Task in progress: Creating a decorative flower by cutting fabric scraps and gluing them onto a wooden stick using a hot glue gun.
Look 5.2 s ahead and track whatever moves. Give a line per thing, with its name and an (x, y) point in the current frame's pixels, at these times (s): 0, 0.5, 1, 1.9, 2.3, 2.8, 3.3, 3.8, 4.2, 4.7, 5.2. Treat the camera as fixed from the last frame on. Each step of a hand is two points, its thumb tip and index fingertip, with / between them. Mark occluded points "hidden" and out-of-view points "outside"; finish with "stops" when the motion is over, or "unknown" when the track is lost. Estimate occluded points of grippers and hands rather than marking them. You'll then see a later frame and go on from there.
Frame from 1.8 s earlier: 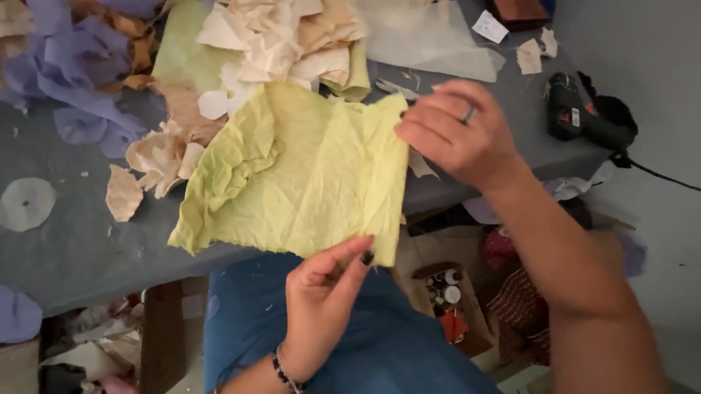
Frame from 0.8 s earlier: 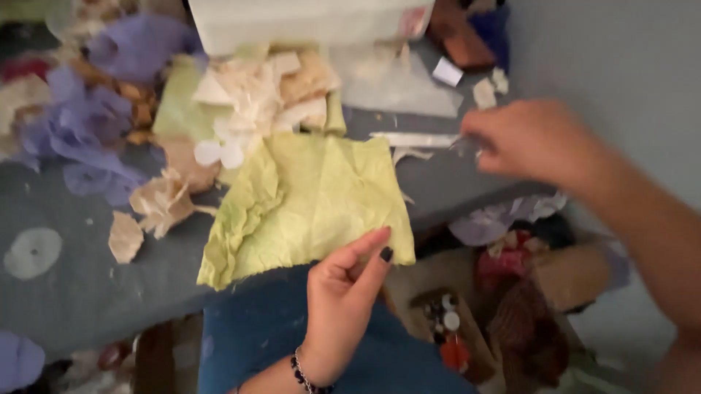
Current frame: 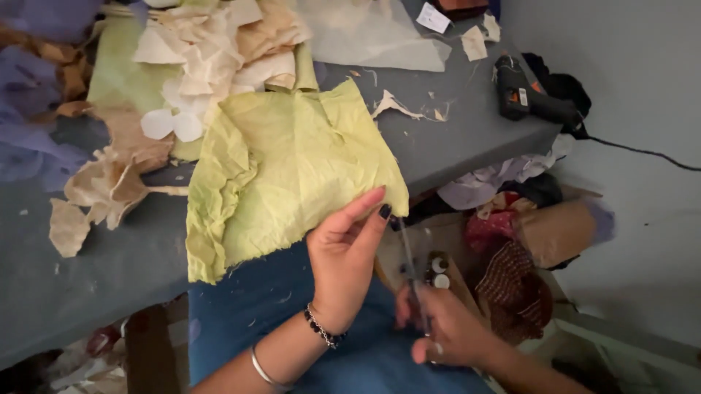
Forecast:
yellow-green fabric sheet: (294, 170) (307, 170) (310, 172) (297, 184) (289, 186) (276, 191) (259, 196) (257, 200) (260, 205) (254, 207) (243, 201)
silver scissors: (413, 279) (404, 263) (407, 260) (407, 285) (405, 290) (396, 286) (379, 281) (377, 285) (373, 280) (373, 281) (374, 269)
left hand: (383, 214)/(379, 191) (395, 229)/(389, 202) (398, 231)/(388, 202) (381, 254)/(370, 221) (375, 260)/(366, 229) (366, 258)/(359, 227) (351, 270)/(339, 235) (347, 275)/(333, 239) (349, 279)/(338, 243) (348, 281)/(338, 239) (328, 275)/(316, 220)
right hand: (419, 352)/(406, 321) (394, 316)/(385, 292) (401, 312)/(386, 297) (408, 335)/(405, 329) (404, 340)/(411, 338) (405, 341)/(403, 334) (391, 327)/(390, 326) (389, 340)/(390, 334) (385, 331)/(377, 329) (377, 331)/(380, 327) (407, 326)/(384, 323)

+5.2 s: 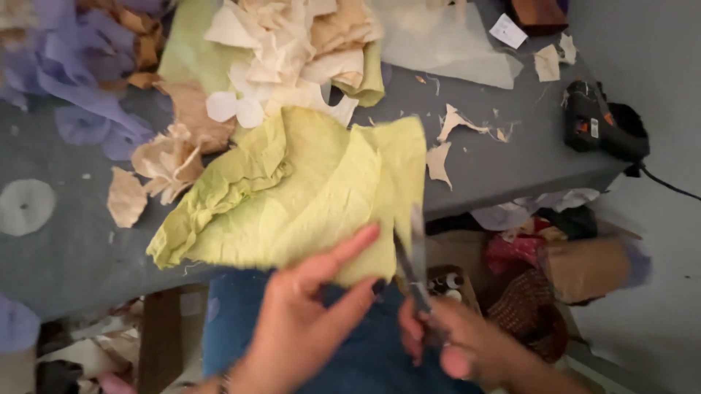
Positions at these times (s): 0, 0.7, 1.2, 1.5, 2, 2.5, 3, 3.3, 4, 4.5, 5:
yellow-green fabric sheet: (301, 197) (415, 150) (379, 153) (384, 136) (389, 125) (388, 128) (377, 146) (376, 143) (374, 140) (361, 143) (362, 142)
silver scissors: (419, 287) (491, 321) (431, 262) (389, 163) (358, 147) (339, 180) (410, 297) (392, 294) (370, 263) stops
left hand: (375, 286)/(371, 228) (347, 231)/(397, 207) (285, 227)/(292, 184) (300, 202)/(296, 158) (299, 229)/(252, 198) (301, 233)/(312, 209) (298, 220)/(300, 189) (303, 221)/(300, 189) (308, 221)/(296, 190) (283, 217)/(271, 188) (290, 218)/(277, 194)
right hand: (456, 356)/(418, 341) (503, 377)/(522, 383) (476, 330)/(471, 307) (339, 228)/(365, 210) (335, 214)/(352, 198) (327, 217)/(343, 202) (469, 332)/(444, 349) (454, 339)/(422, 340) (413, 320)/(397, 311) (397, 327)/(402, 311) (400, 320)/(398, 308)

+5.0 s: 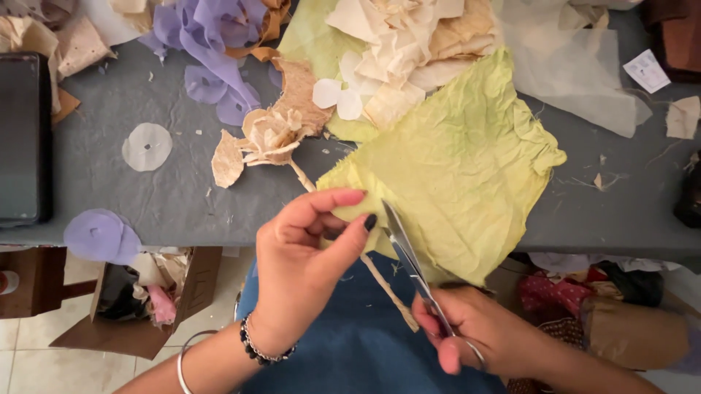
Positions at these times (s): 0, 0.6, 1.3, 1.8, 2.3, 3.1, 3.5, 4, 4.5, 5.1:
yellow-green fabric sheet: (455, 166) (456, 167) (457, 166) (437, 170) (437, 163) (405, 172) (393, 211) stops
silver scissors: (422, 285) (413, 276) (413, 250) (430, 238) (427, 212) (441, 185) (469, 84) (496, 57) (517, 73) (570, 59)
small green fabric leaf: hidden hidden hidden hidden hidden hidden (353, 164) (378, 132) (382, 103) (390, 75)
left hand: (366, 223)/(359, 196) (373, 228)/(367, 202) (379, 235)/(377, 210) (365, 230)/(378, 206) (367, 230)/(395, 198) (330, 193)/(375, 164) (328, 187)/(356, 178) (340, 144)/(338, 95) (385, 111)/(383, 125) (404, 89)/(363, 129)
right hand: (450, 355)/(439, 332) (434, 343)/(428, 322) (430, 323)/(426, 294) (435, 314)/(452, 279) (443, 297)/(446, 252) (454, 263)/(465, 222) (390, 189)/(404, 141) (400, 136)/(437, 120) (400, 141)/(438, 129) (430, 114)/(473, 97)

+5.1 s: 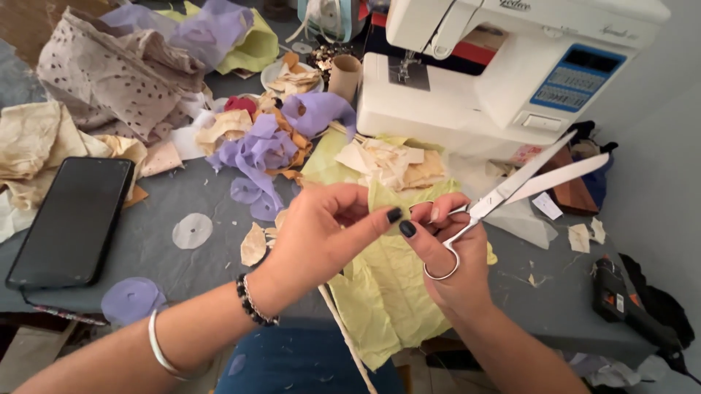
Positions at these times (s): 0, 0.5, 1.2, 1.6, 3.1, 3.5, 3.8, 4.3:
yellow-green fabric sheet: (392, 285) (392, 285) (392, 285) (392, 285) (558, 152) (477, 197) (494, 208) (494, 208)
silver scissors: (487, 202) (400, 231) (406, 227) (411, 233) hidden (481, 194) (500, 226) (492, 220)
small green fabric leaf: (386, 204) (379, 167) (386, 168) (383, 169) (272, 292) (267, 390) (317, 329) (383, 295)
left hand: (396, 212)/(369, 235) (386, 184)/(341, 208) (394, 183)/(379, 203) (393, 186)/(356, 206) (283, 310)/(288, 306) outside/(287, 380) (325, 337)/(340, 329) (372, 309)/(380, 267)
right hand: (409, 228)/(436, 220) (390, 299)/(373, 261) (394, 282)/(392, 269) (391, 289)/(403, 278) (580, 157)/(584, 151) (483, 244)/(495, 210) (515, 242)/(506, 208) (387, 310)/(396, 280)

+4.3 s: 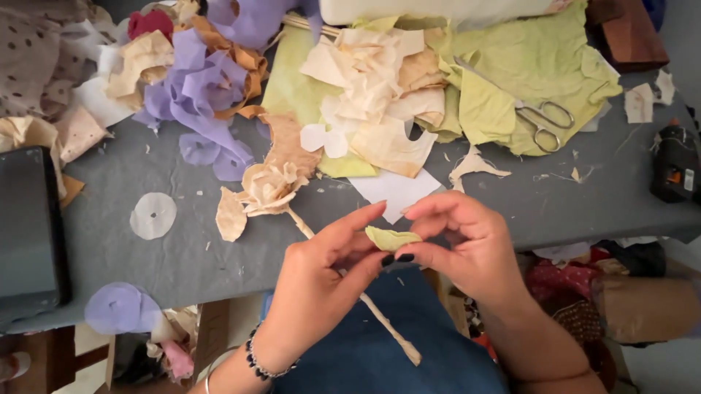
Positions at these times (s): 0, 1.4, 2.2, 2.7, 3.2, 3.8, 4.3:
small green fabric leaf: (392, 238) (420, 240) (413, 228) (420, 232) (412, 221) (384, 218) (464, 249)
left hand: (382, 257)/(383, 207) (398, 242)/(403, 198) (389, 241)/(386, 193) (396, 245)/(391, 196) (387, 240)/(380, 190) (368, 243)/(348, 192) (459, 267)/(450, 193)
right hand: (400, 253)/(406, 215) (435, 231)/(439, 233) (438, 241)/(447, 204) (432, 237)/(434, 203) (437, 240)/(446, 197) (445, 215)/(445, 186) (483, 255)/(484, 217)

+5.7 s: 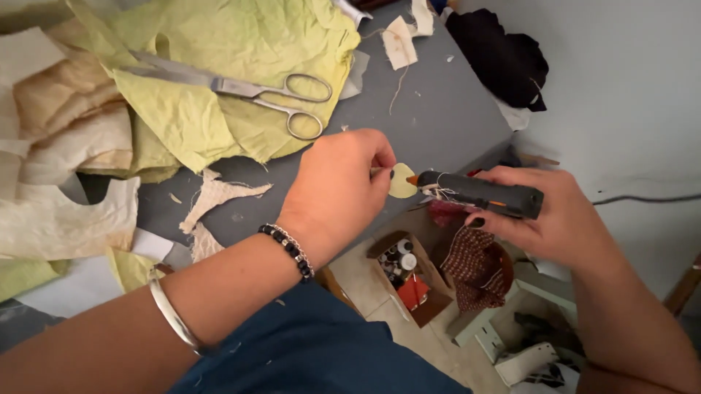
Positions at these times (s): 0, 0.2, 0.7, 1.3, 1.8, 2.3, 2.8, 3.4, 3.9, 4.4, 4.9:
black hot glue gun: (482, 193) (473, 192) (499, 199) (502, 199) (504, 196) (525, 179) (423, 124) stops
small green fabric leaf: (402, 181) (400, 180) (403, 182) (403, 182) (401, 182) (402, 182) (245, 331) outside outside outside hidden
left hand: (370, 169)/(386, 176) (369, 170)/(383, 177) (369, 170)/(383, 176) (369, 170)/(385, 175) (367, 170)/(384, 175) (365, 171)/(387, 175) (201, 335)/(233, 322) outside outside unknown
right hand: (474, 222)/(468, 187) (465, 218)/(459, 193) (494, 219)/(481, 195) (493, 221)/(482, 199) (497, 220)/(499, 207) (518, 205)/(519, 201) (444, 165)/(424, 126) outside outside outside outside

